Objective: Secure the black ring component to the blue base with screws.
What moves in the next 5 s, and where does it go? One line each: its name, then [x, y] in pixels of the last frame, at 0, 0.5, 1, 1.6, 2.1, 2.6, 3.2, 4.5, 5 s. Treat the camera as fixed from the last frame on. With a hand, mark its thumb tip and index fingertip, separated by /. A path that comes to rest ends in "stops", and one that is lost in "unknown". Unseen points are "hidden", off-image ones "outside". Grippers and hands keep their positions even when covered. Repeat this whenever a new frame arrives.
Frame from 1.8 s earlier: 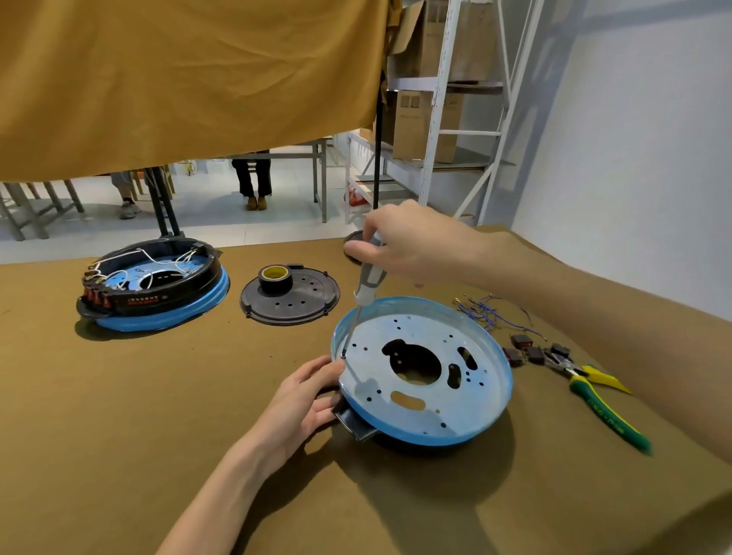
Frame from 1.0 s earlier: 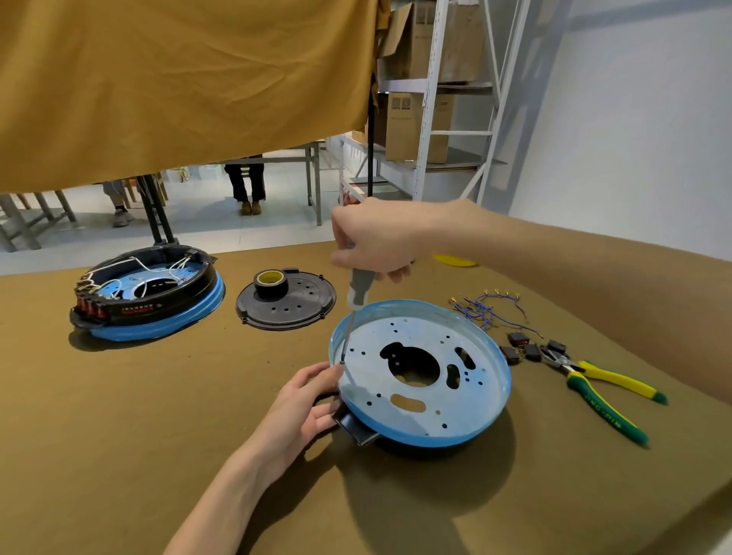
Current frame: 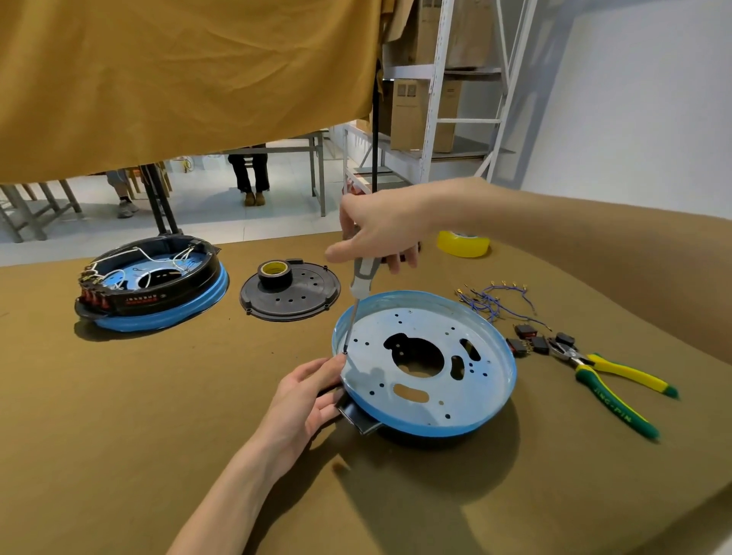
right hand: [331, 248]/[359, 243] [337, 248]/[363, 249] [345, 251]/[373, 255] [338, 252]/[361, 245] [326, 257]/[348, 242] [330, 256]/[353, 248] [337, 261]/[357, 253] [335, 262]/[343, 236] [327, 262]/[341, 240]

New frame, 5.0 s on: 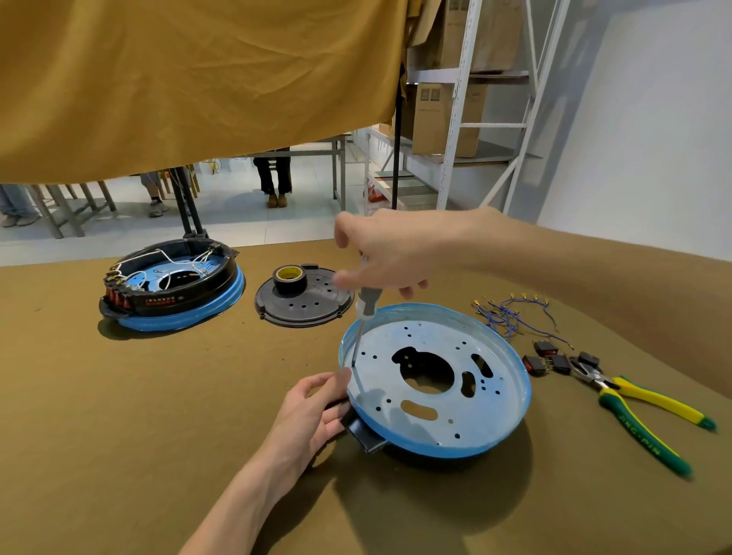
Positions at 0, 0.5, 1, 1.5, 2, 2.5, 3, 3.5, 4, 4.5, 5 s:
blue round base with black ring: [435, 381] [435, 382] [435, 382] [435, 382] [434, 381] [434, 382] [432, 382] [431, 378] [417, 309] [423, 371] [423, 374]
gray and white screwdriver: [367, 302] [363, 300] [363, 301] [367, 303] [373, 305] [389, 313] [419, 329] [641, 356] [612, 429] [643, 418] [643, 418]
left hand: [350, 375]/[338, 373] [352, 376]/[341, 373] [351, 376]/[341, 373] [351, 376]/[339, 373] [351, 377]/[336, 370] [352, 376]/[337, 370] [350, 376]/[340, 372] [364, 367]/[348, 359] [408, 368]/[408, 294] [468, 456]/[483, 396] [444, 398]/[435, 395]
right hand: [337, 272]/[353, 249] [341, 271]/[356, 251] [336, 265]/[357, 250] [338, 268]/[364, 256] [353, 280]/[365, 258] [367, 278]/[369, 253] [374, 285]/[390, 277] [512, 312]/[496, 330] [507, 387]/[511, 374] [543, 352]/[534, 346] [523, 355]/[537, 363]

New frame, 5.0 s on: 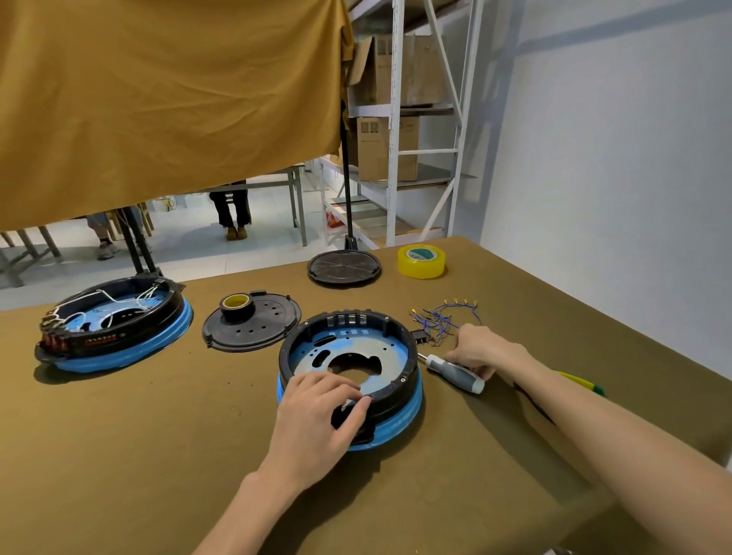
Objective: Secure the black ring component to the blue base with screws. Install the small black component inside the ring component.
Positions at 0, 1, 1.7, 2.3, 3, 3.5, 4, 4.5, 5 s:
blue round base with black ring: [350, 378] [348, 377] [350, 378] [332, 392] stops
small black power socket: hidden [495, 348] [440, 336] [389, 364] [390, 383] [381, 371] [379, 361] [375, 365] [376, 376]
left hand: [367, 395]/[364, 396] [354, 395]/[351, 405] [351, 397]/[356, 395] [387, 423]/[361, 420] [384, 371]/[390, 385] [369, 370]/[390, 379] [377, 371]/[382, 353] [376, 379]/[378, 355] [372, 392]/[371, 371]
right hand: [448, 353]/[462, 358] [486, 368]/[482, 337] [443, 324]/[434, 324] [393, 374]/[393, 359] [396, 395]/[388, 379] [387, 388]/[382, 358] [390, 363]/[387, 345] [386, 368]/[383, 349] [390, 367]/[385, 370]

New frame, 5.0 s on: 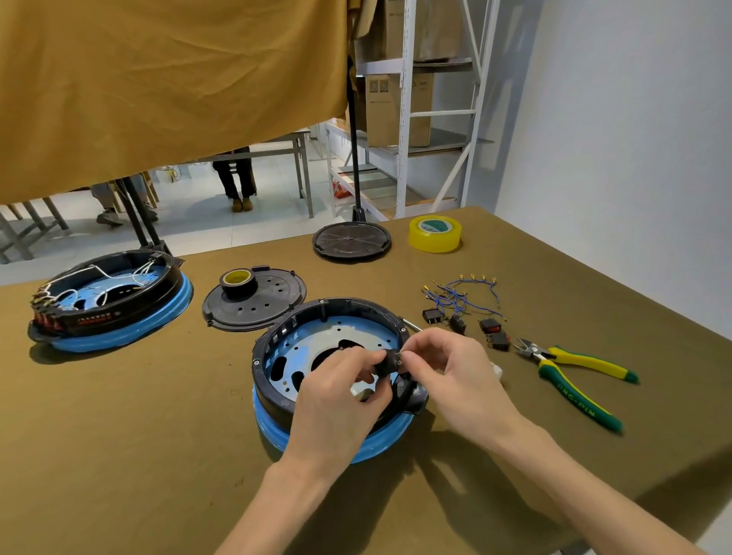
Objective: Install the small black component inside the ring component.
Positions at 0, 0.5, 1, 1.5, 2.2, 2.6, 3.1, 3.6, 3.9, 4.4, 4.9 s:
small black power socket: [389, 364] [386, 364] [383, 363] [387, 363] [394, 363] [393, 346] [401, 348] [404, 357] [401, 354] [404, 351] [405, 372]
left hand: [384, 380]/[383, 358] [377, 386]/[379, 360] [377, 390]/[377, 358] [379, 382]/[380, 357] [401, 373]/[399, 342] [408, 362]/[395, 335] [400, 352]/[390, 354] [393, 364]/[396, 344] [383, 362]/[396, 345] [395, 362]/[402, 329] [388, 363]/[393, 360]
right hand: [404, 354]/[399, 357] [403, 361]/[396, 358] [397, 370]/[391, 364] [404, 360]/[399, 361] [402, 362]/[380, 361] [402, 356]/[392, 355] [407, 347]/[397, 346] [397, 342]/[397, 351] [410, 340]/[399, 355] [413, 353]/[404, 337] [415, 357]/[406, 341]

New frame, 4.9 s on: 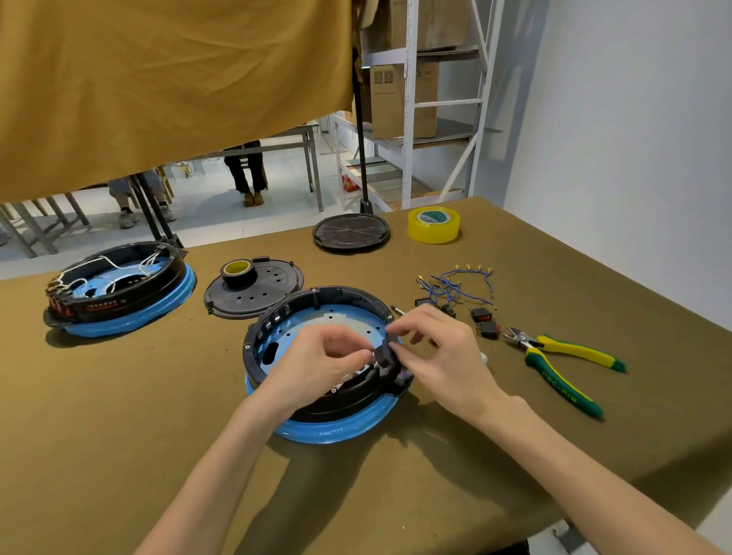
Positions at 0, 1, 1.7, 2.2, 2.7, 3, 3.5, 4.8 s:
small black power socket: [385, 357] [389, 352] [387, 358] [386, 355] [380, 351] [377, 348] [372, 345] [374, 339]
left hand: [369, 348]/[375, 345] [374, 338]/[377, 339] [380, 349]/[376, 349] [373, 344]/[381, 341] [346, 336]/[346, 307] [341, 335]/[342, 313] [356, 339]/[366, 327] [368, 334]/[378, 331]
right hand: [396, 342]/[386, 327] [394, 352]/[385, 333] [383, 346]/[399, 321] [382, 336]/[397, 319] [369, 333]/[390, 313] [370, 337]/[390, 314] [376, 328]/[389, 311] [382, 323]/[380, 306]

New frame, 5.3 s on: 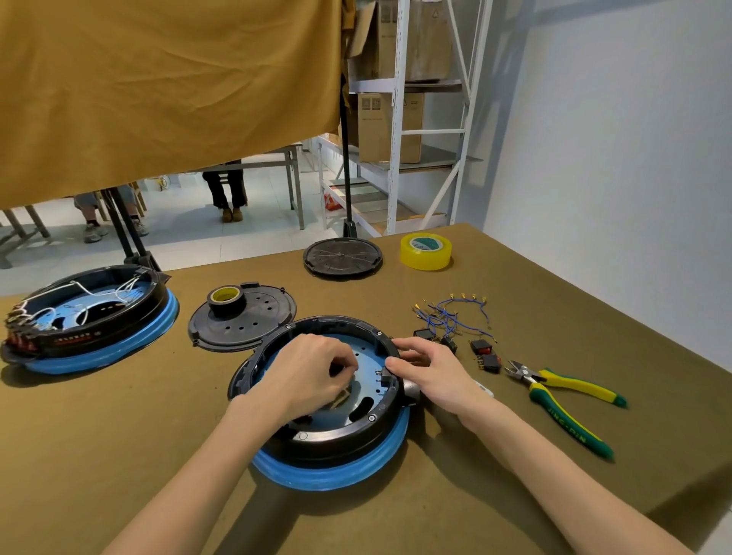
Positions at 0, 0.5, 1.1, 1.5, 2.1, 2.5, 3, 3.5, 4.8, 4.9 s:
blue round base with black ring: [325, 400] [328, 401] [326, 400] [317, 410] [313, 391] [316, 392] [314, 402] stops
small black power socket: [388, 380] [298, 340] stops
black and red rocker switch: [448, 344] [447, 333] [389, 329] [393, 320] [368, 390] [379, 424] [373, 427] [367, 423] [366, 433] [366, 436]
left hand: [352, 361]/[356, 365] [303, 358]/[296, 325] [275, 350]/[276, 325] [238, 371]/[250, 381] [337, 390]/[323, 422] [341, 429]/[345, 398] [352, 438]/[350, 401] [350, 440]/[352, 404] [363, 444]/[350, 432] [367, 445]/[349, 435]
right hand: [388, 355]/[385, 340] [446, 329]/[447, 330] [392, 322]/[386, 335] [388, 319]/[385, 322] [358, 388]/[366, 378] [371, 428]/[370, 405] [365, 440]/[378, 414] [367, 430]/[368, 400] [359, 456]/[367, 420] [357, 461]/[364, 423]

